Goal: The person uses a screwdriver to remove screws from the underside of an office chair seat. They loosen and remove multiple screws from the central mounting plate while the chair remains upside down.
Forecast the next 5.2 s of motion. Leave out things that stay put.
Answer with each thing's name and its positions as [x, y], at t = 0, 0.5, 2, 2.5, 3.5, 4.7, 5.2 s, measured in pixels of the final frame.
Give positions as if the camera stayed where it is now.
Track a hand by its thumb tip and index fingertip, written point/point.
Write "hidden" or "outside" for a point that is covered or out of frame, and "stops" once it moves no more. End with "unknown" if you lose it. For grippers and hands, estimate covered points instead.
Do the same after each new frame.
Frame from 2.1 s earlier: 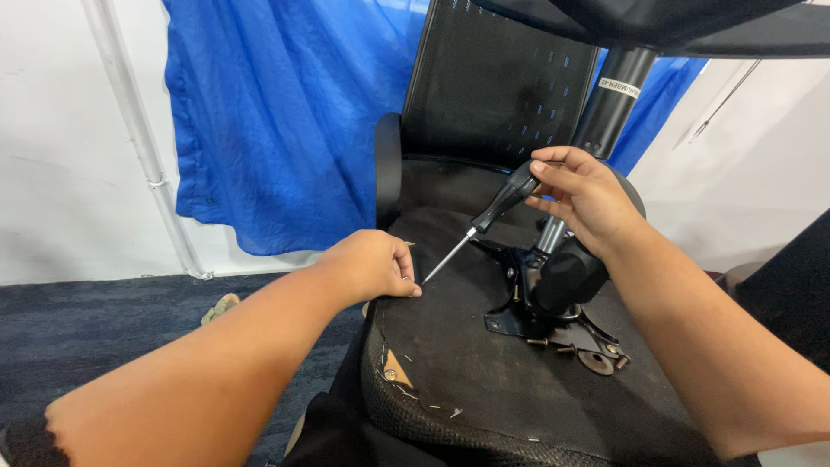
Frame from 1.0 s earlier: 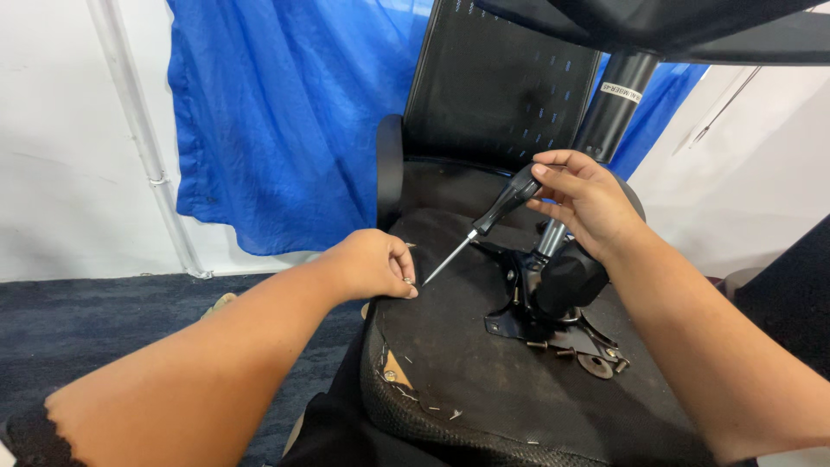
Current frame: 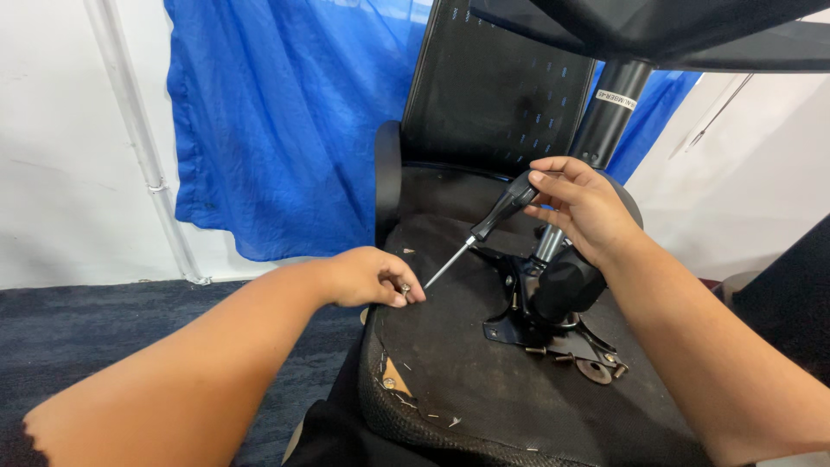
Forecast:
left hand: [404, 306]/[420, 299] [404, 303]/[418, 293] [418, 306]/[396, 295] [404, 304]/[418, 290] [422, 310]/[404, 295] [490, 353]/[495, 344] [511, 360]/[521, 353]

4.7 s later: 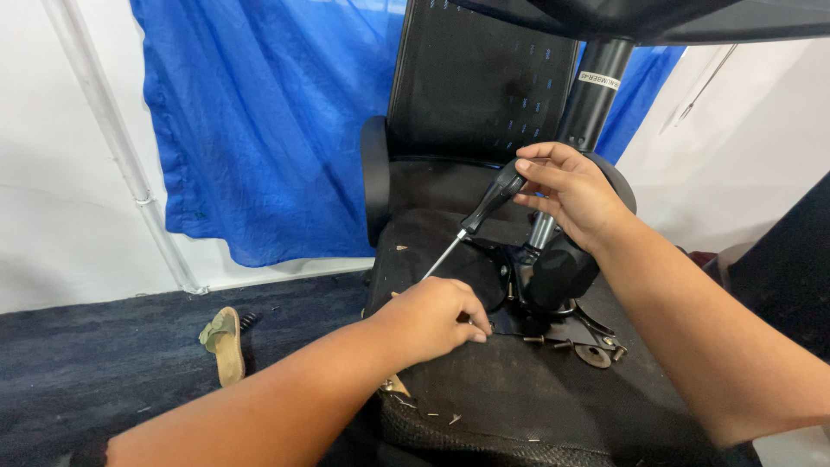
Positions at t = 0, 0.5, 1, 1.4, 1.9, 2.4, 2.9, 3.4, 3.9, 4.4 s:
black-handled screwdriver: [479, 215] [479, 215] [480, 214] [481, 213] [483, 212] [479, 214] [477, 215] [479, 214] [461, 268] [455, 250]
left hand: [485, 342]/[489, 333] [505, 347]/[515, 340] [528, 346]/[532, 337] [516, 341]/[522, 329] [508, 341]/[506, 328] [538, 353]/[540, 315] [544, 385]/[546, 345] [497, 298]/[487, 265] [471, 308]/[435, 278] [469, 305]/[434, 279]
right hand: [522, 162]/[518, 157] [525, 158]/[521, 153] [524, 158]/[521, 152] [525, 157]/[521, 151] [526, 159]/[521, 154] [524, 159]/[519, 154] [523, 158]/[519, 153] [526, 159]/[521, 154] [473, 290]/[433, 235] [496, 274]/[484, 242]

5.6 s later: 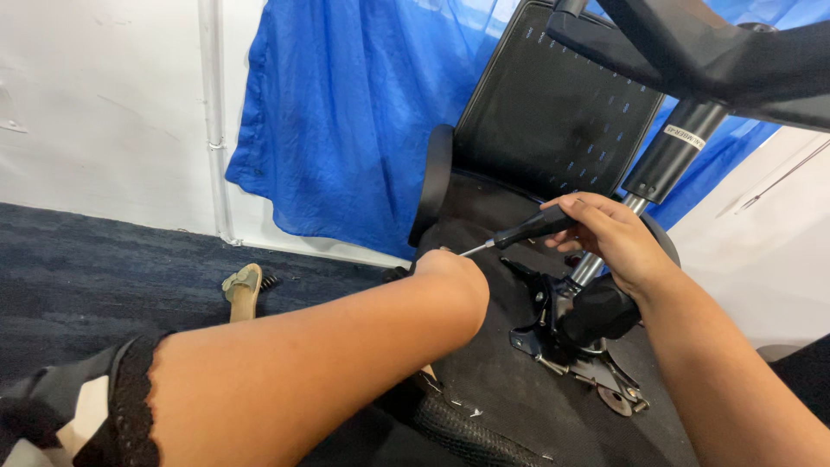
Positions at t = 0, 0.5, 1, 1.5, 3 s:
left hand: [454, 312]/[458, 295] [434, 288]/[433, 282] [445, 302]/[438, 292] stops
right hand: [567, 200]/[544, 209] [570, 198]/[547, 217] [574, 191]/[548, 209] [563, 209]/[546, 203] [581, 199]/[567, 186]

